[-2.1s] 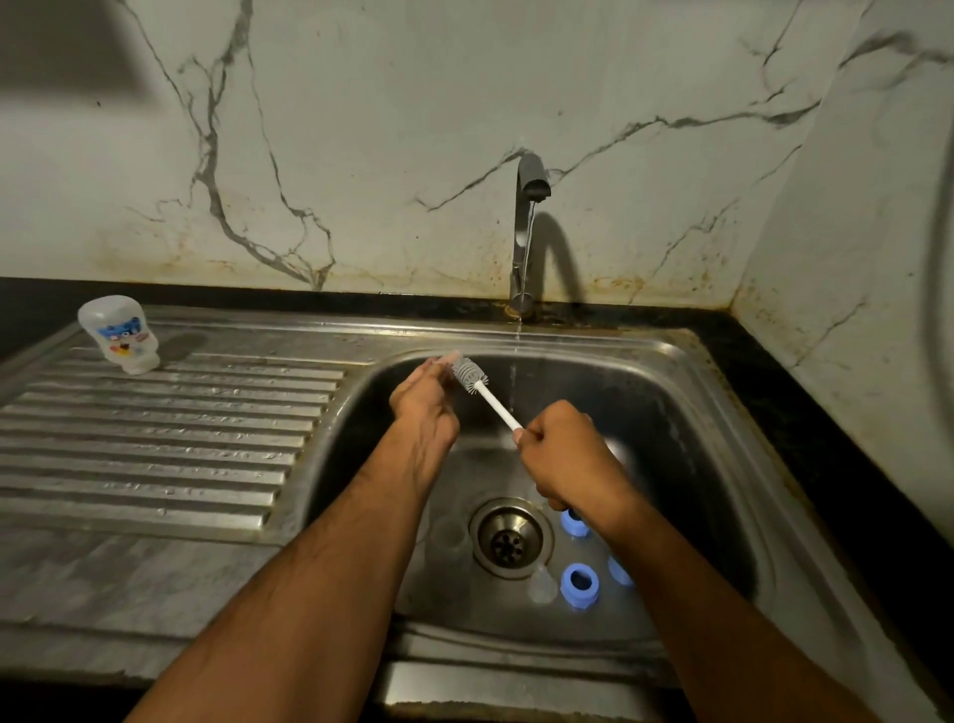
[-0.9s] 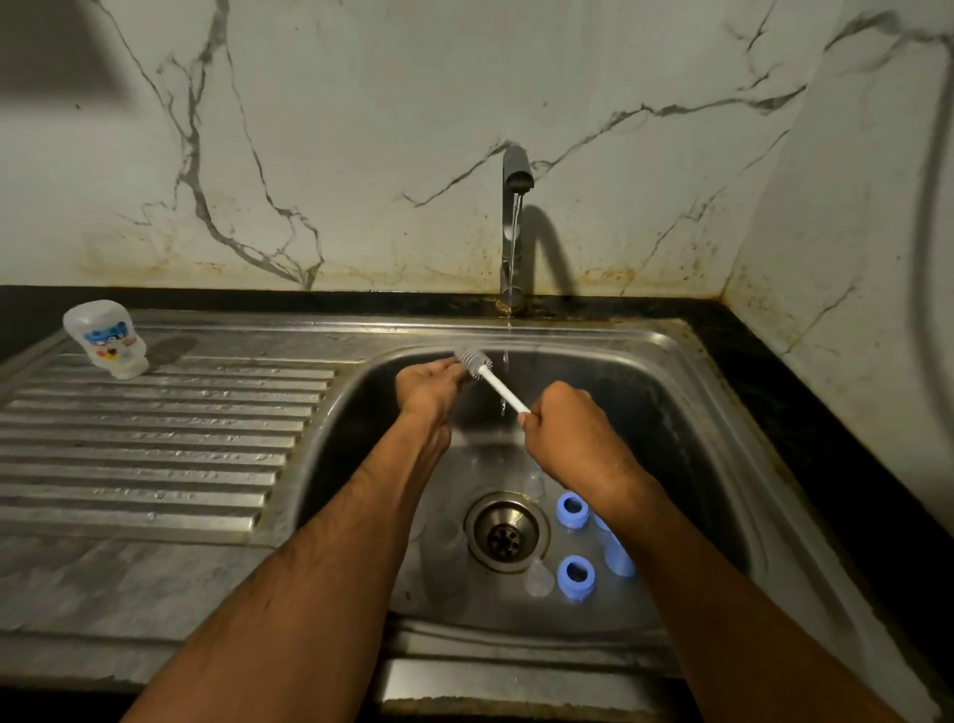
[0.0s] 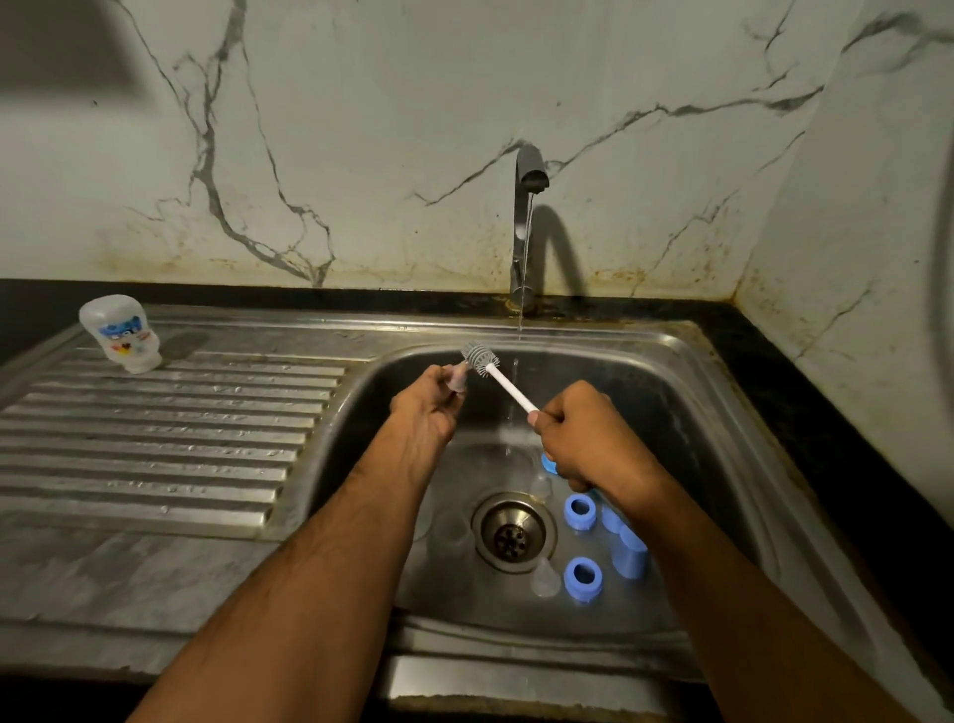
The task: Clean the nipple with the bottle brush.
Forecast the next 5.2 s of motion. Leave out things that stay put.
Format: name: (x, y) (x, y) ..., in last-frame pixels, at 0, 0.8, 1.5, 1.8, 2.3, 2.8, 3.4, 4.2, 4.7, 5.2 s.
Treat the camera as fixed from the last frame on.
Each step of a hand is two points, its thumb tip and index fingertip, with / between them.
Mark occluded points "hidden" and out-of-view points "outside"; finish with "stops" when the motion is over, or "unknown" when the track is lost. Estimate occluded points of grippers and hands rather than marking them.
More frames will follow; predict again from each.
white bottle brush with grey bristles: (514, 392) (551, 385) (578, 383) (573, 384) (571, 388) (567, 391) (552, 422) (291, 381) (252, 374) (257, 376)
clear bottle nipple: (458, 379) (492, 390) (523, 389) (512, 388) (514, 384) (521, 384) (501, 380) (221, 364) (203, 360) (202, 362)
left hand: (457, 370)/(461, 370) (487, 388)/(497, 376) (530, 387)/(523, 374) (518, 391)/(517, 384) (507, 374)/(530, 389) (512, 398)/(522, 378) (505, 376)/(502, 374) (204, 363)/(194, 342) (177, 354)/(174, 338) (178, 353)/(172, 341)
right hand: (530, 410)/(538, 436) (569, 408)/(573, 432) (592, 403)/(591, 420) (588, 403)/(587, 422) (585, 405)/(585, 424) (583, 409)/(583, 430) (575, 441)/(580, 463) (318, 398)/(332, 434) (271, 389)/(288, 420) (277, 391)/(292, 418)

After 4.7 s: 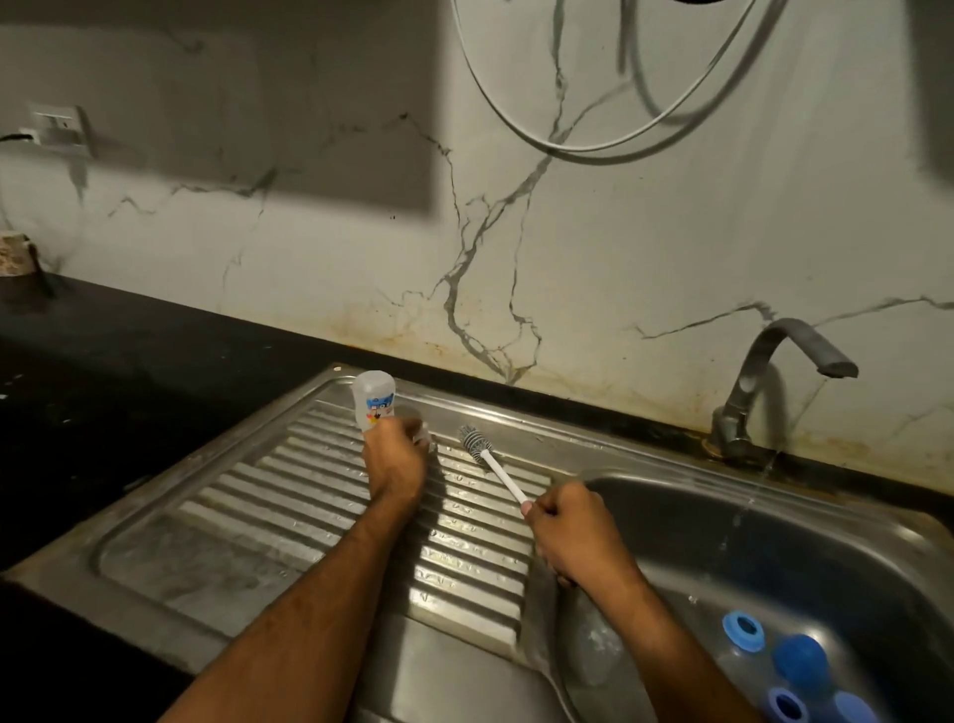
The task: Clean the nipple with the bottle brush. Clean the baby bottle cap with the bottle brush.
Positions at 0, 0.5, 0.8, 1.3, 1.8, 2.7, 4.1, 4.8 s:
white bottle brush with grey bristles: (505, 479) (509, 481) (546, 487) (710, 560) (878, 630) (866, 606) (820, 590) (806, 587)
bright blue bottle screw ring: (744, 631) (744, 631) (744, 631) (744, 631) (744, 631) (752, 630) (695, 539) (683, 534)
left hand: (421, 435)/(417, 417) (421, 434)/(414, 420) (425, 444)/(413, 427) (554, 490)/(546, 466) (731, 568)/(720, 554) (766, 634)/(748, 614) (701, 528)/(688, 520) (680, 516)/(678, 523)
right hand: (522, 498)/(531, 532) (526, 501)/(535, 531) (564, 515)/(565, 533) (746, 622)/(730, 598) (947, 687)/(925, 672) (920, 643)/(902, 636) (878, 624)/(886, 639) (865, 609)/(850, 597)

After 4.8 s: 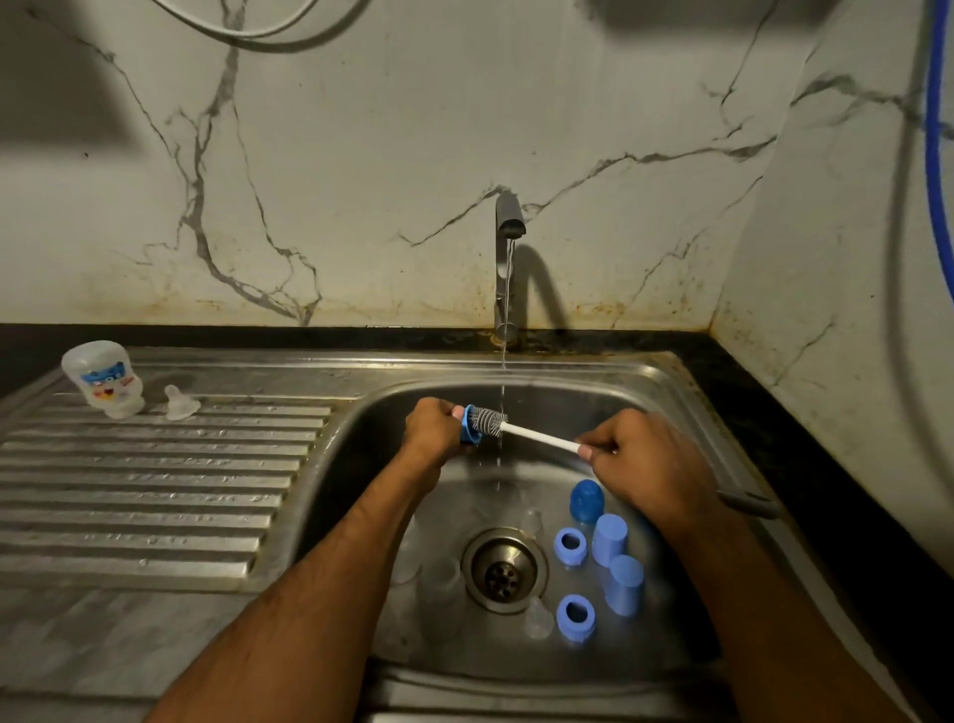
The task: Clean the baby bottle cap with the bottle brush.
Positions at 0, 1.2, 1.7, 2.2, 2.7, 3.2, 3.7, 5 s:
white bottle brush with grey bristles: (543, 438) (533, 440) (564, 426) (531, 424) (528, 411) (544, 426) (535, 431) (536, 432)
bright blue bottle screw ring: (470, 425) (460, 408) (466, 411) (480, 397) (478, 382) (478, 389) (485, 396) (468, 418)
left hand: (457, 409)/(462, 416) (447, 397)/(450, 397) (456, 402)/(463, 407) (479, 384)/(486, 394) (472, 367)/(481, 379) (475, 374)/(482, 385) (485, 385)/(488, 393) (458, 424)/(468, 403)
right hand: (582, 442)/(578, 436) (572, 447)/(578, 461) (603, 436)/(602, 449) (564, 441)/(563, 453) (563, 431)/(560, 445) (579, 437)/(580, 456) (567, 439)/(565, 456) (571, 456)/(559, 449)

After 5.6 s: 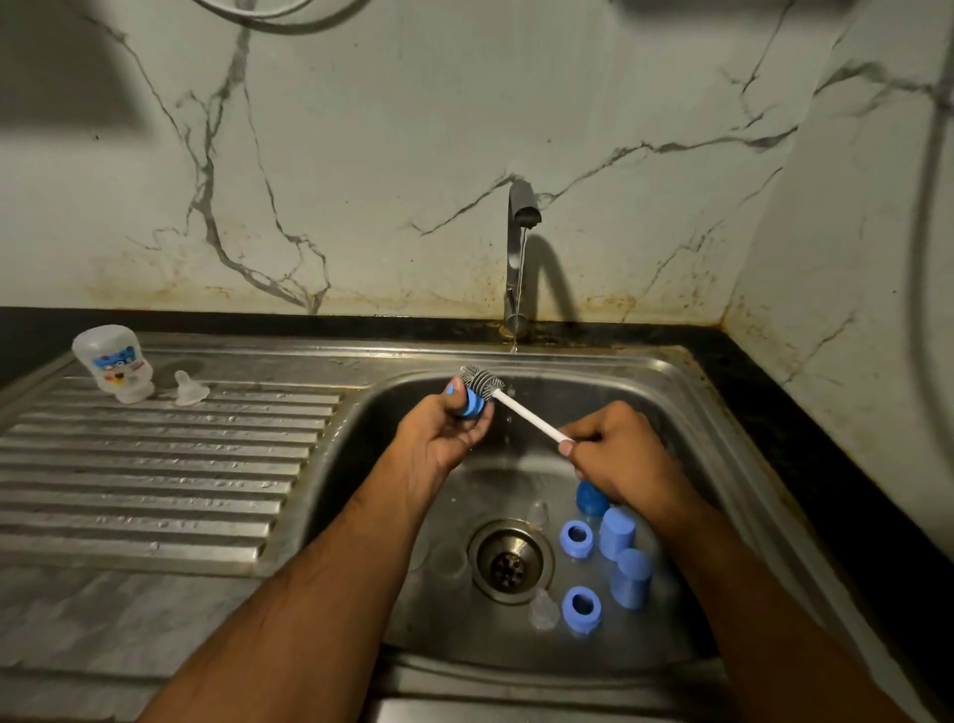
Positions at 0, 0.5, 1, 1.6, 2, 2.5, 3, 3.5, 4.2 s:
white bottle brush with grey bristles: (534, 419) (538, 419) (531, 416) (534, 419) (537, 421) (538, 420) (539, 424) (565, 419) (553, 422)
bright blue bottle screw ring: (468, 400) (488, 414) (500, 416) (497, 418) (486, 416) (492, 418) (483, 415) (478, 407) (499, 410)
left hand: (468, 400)/(472, 384) (486, 413)/(495, 397) (501, 414)/(503, 401) (493, 419)/(503, 402) (486, 425)/(495, 408) (488, 421)/(498, 410) (480, 419)/(491, 404) (462, 416)/(475, 400) (489, 414)/(502, 405)
right hand: (566, 442)/(552, 431) (572, 443)/(564, 449) (560, 436)/(549, 431) (564, 442)/(552, 443) (569, 441)/(559, 445) (566, 443)/(554, 446) (570, 445)/(556, 450) (603, 444)/(601, 455) (586, 438)/(584, 451)

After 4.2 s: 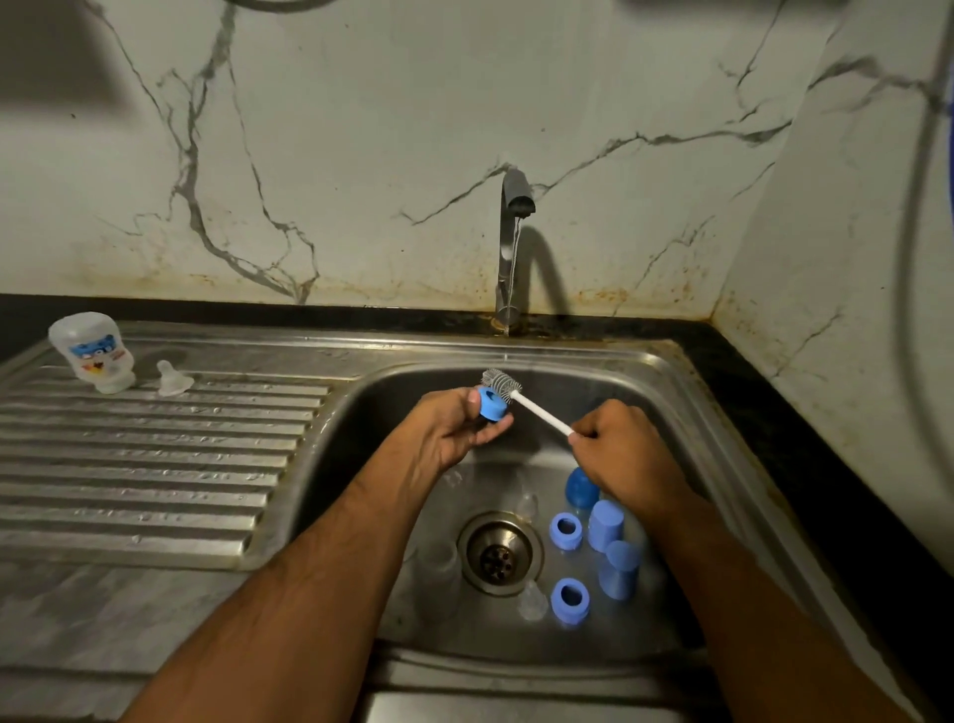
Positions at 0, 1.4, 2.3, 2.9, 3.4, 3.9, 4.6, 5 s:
white bottle brush with grey bristles: (544, 414) (575, 402) stops
bright blue bottle screw ring: (490, 402) (501, 398) (500, 406) (484, 391) (483, 406) (486, 403) (492, 394) (510, 397)
left hand: (480, 406)/(493, 398) (503, 383)/(499, 399) (492, 411)/(501, 402) (470, 406)/(483, 390) (479, 392)/(494, 398) (475, 389)/(499, 403) (479, 386)/(493, 393) (496, 393)/(509, 397)
right hand: (577, 431)/(575, 444) (608, 423)/(600, 432) (610, 428)/(601, 437) (608, 429)/(601, 438) (609, 429)/(602, 443) (609, 429)/(601, 438) stops

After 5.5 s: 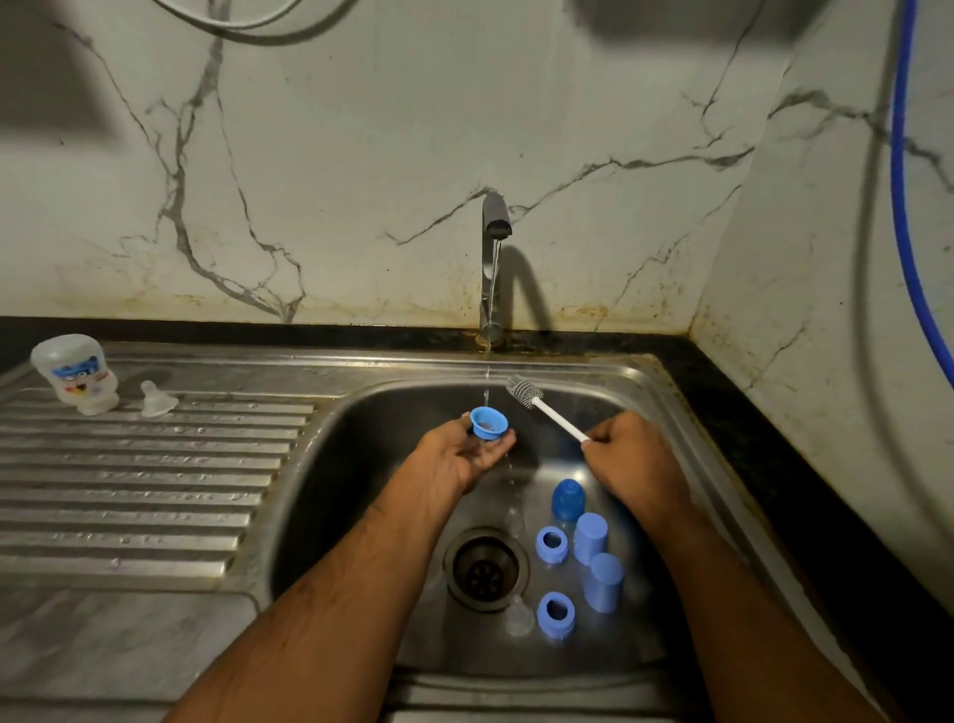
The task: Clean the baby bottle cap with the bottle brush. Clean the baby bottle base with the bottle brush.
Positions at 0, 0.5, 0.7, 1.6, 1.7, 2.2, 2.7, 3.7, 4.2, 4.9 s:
white bottle brush with grey bristles: (560, 420) (560, 419) (559, 420) (536, 445) (522, 447) (379, 423) (338, 428) (461, 436) (575, 441) (593, 434)
bright blue bottle screw ring: (487, 423) (473, 405) (484, 404) (456, 407) (442, 400) (236, 399) (206, 403) stops
left hand: (476, 417)/(494, 426) (462, 403)/(481, 409) (470, 402)/(485, 406) (472, 410)/(449, 405) (459, 402)/(436, 393) (240, 403)/(218, 381) (205, 407)/(186, 384) (319, 399)/(303, 371) (494, 449)/(484, 438) (579, 505)/(573, 480)
right hand: (593, 443)/(587, 454) (591, 440)/(585, 447) (593, 441)/(585, 450) (559, 464)/(563, 477) (547, 468)/(559, 488) (406, 444)/(406, 442) (359, 445)/(363, 440) (485, 482)/(488, 481) (614, 465)/(620, 467) (630, 449)/(629, 445)

